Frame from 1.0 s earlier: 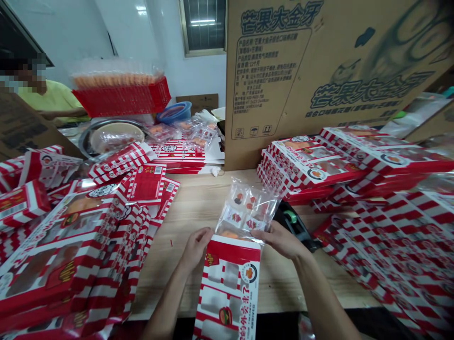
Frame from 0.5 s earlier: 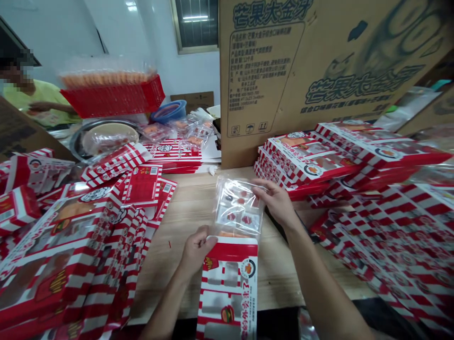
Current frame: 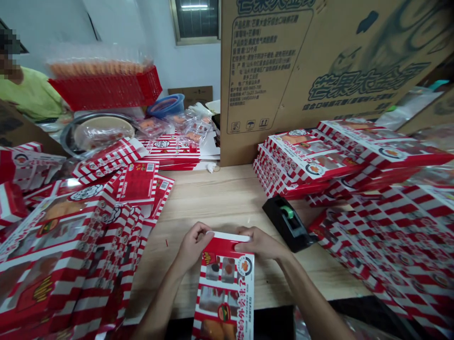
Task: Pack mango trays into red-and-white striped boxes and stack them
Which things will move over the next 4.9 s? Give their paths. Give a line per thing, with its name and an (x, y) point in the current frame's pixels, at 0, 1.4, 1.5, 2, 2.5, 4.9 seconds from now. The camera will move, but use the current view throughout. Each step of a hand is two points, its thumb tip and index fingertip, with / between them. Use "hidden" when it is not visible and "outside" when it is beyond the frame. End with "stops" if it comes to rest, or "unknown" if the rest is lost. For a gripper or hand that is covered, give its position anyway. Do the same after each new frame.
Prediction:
red-and-white striped box: (226, 291) (224, 168) stops
red-and-white striped box: (138, 184) (138, 181) (137, 181) (164, 186) (188, 189) (206, 228)
left hand: (213, 232)/(210, 233) (156, 193)/(150, 182) (159, 192)/(156, 180) unknown
right hand: (233, 250)/(235, 250) (228, 208)/(222, 202) (222, 207)/(216, 198) (207, 208)/(198, 188) (210, 206)/(200, 190) (236, 172)/(232, 171)

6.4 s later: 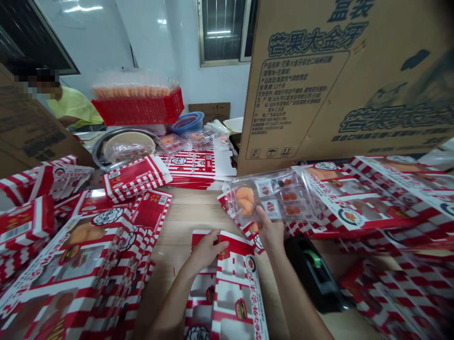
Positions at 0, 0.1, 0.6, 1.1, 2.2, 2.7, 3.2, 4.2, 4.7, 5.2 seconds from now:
red-and-white striped box: (238, 291) (245, 293) (242, 302) (244, 308) (239, 214) (250, 213) stops
clear wrapped mango tray: (273, 200) (277, 201) (261, 222) (248, 227) hidden hidden hidden hidden hidden hidden
clear wrapped mango tray: hidden hidden hidden hidden hidden (175, 144) (187, 160) (233, 259) (221, 220) (254, 200)
left hand: (230, 243)/(229, 238) (233, 248)/(235, 248) (223, 249)/(219, 254) (229, 257)/(226, 266) (191, 162)/(192, 163) (171, 141)/(171, 141) (183, 168)/(183, 169) (220, 199)/(221, 194) (228, 243)/(223, 220) unknown
right hand: (257, 206)/(260, 201) (261, 206)/(262, 202) (266, 243)/(259, 230) (271, 215)/(259, 206) (253, 211)/(247, 197) (239, 249)/(232, 230) (243, 243)/(232, 227) (247, 255)/(235, 244) (239, 233)/(227, 220) (245, 221)/(246, 218)

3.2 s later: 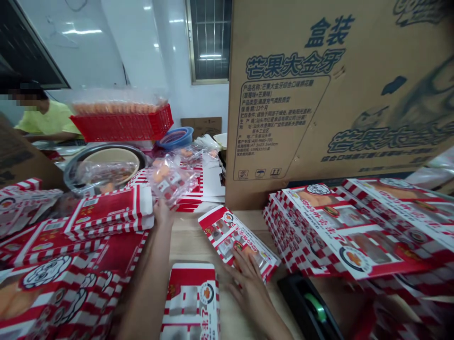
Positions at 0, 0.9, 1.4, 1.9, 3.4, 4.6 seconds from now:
red-and-white striped box: (192, 307) (192, 307) (192, 307) hidden outside (230, 250)
clear wrapped mango tray: (170, 180) outside (199, 269) (241, 235) hidden hidden
red-and-white striped box: (110, 209) (110, 209) (110, 209) (110, 209) (110, 209) (125, 230)
left hand: (166, 190)/(166, 190) (197, 242)/(199, 233) (206, 306)/(203, 263) unknown
right hand: (232, 285)/(220, 263) (226, 338)/(214, 311) (218, 296)/(206, 269) (230, 266)/(232, 257) (228, 332)/outside (217, 237)/(218, 211)

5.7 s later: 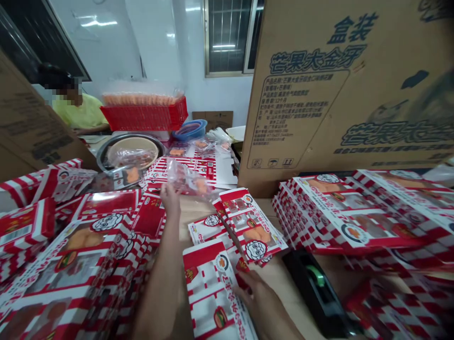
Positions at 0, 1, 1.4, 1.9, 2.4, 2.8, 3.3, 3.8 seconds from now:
red-and-white striped box: hidden (228, 319) (228, 328) outside outside (231, 334) outside (216, 291)
clear wrapped mango tray: (190, 181) (288, 211) (249, 230) (252, 243) (247, 248) (237, 260) hidden hidden
left hand: (170, 179)/(174, 179) (208, 256)/(210, 257) (215, 259)/(212, 256) (219, 273)/(209, 284) (222, 281)/(217, 298) (211, 267)/(203, 279) (217, 268)/(212, 282) (174, 235)/(174, 250)

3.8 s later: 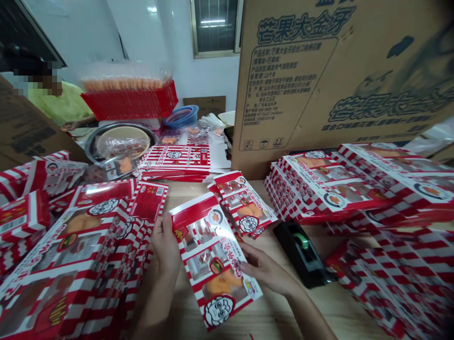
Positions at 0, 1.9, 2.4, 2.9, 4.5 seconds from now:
red-and-white striped box: (213, 258) (248, 194) stops
red-and-white striped box: (206, 212) (206, 212) (206, 212) (206, 212) (221, 271)
clear wrapped mango tray: (122, 145) (129, 138) (131, 144) hidden (289, 223)
left hand: (170, 213)/(172, 228) (154, 136)/(150, 132) (148, 119)/(144, 117) unknown

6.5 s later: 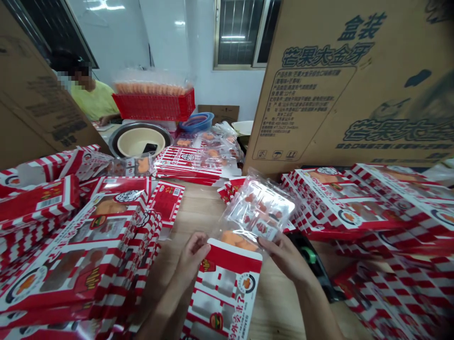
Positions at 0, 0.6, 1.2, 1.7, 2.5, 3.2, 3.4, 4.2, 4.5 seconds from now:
red-and-white striped box: (223, 295) (218, 295) (217, 295) (230, 251) (263, 206) stops
clear wrapped mango tray: (254, 215) (242, 217) hidden hidden hidden hidden hidden hidden hidden
red-and-white striped box: (166, 202) (166, 202) (166, 202) (166, 202) (202, 220) (228, 247) (240, 261) (232, 272) (235, 278)
clear wrapped mango tray: (213, 155) (213, 155) (213, 155) (213, 155) (213, 155) (220, 154) (225, 152) (334, 177) (316, 202)
left hand: (210, 245)/(207, 243) (209, 243)/(206, 244) (207, 241)/(203, 247) (194, 200)/(200, 207) (201, 210)/(196, 207) (207, 164)/(204, 161) (206, 158)/(205, 159) (222, 183)/(222, 176) (235, 227)/(232, 234)
right hand: (259, 235)/(253, 225) (257, 208)/(251, 198) (244, 248)/(242, 251) (251, 248)/(252, 222) (231, 239)/(216, 226) unknown

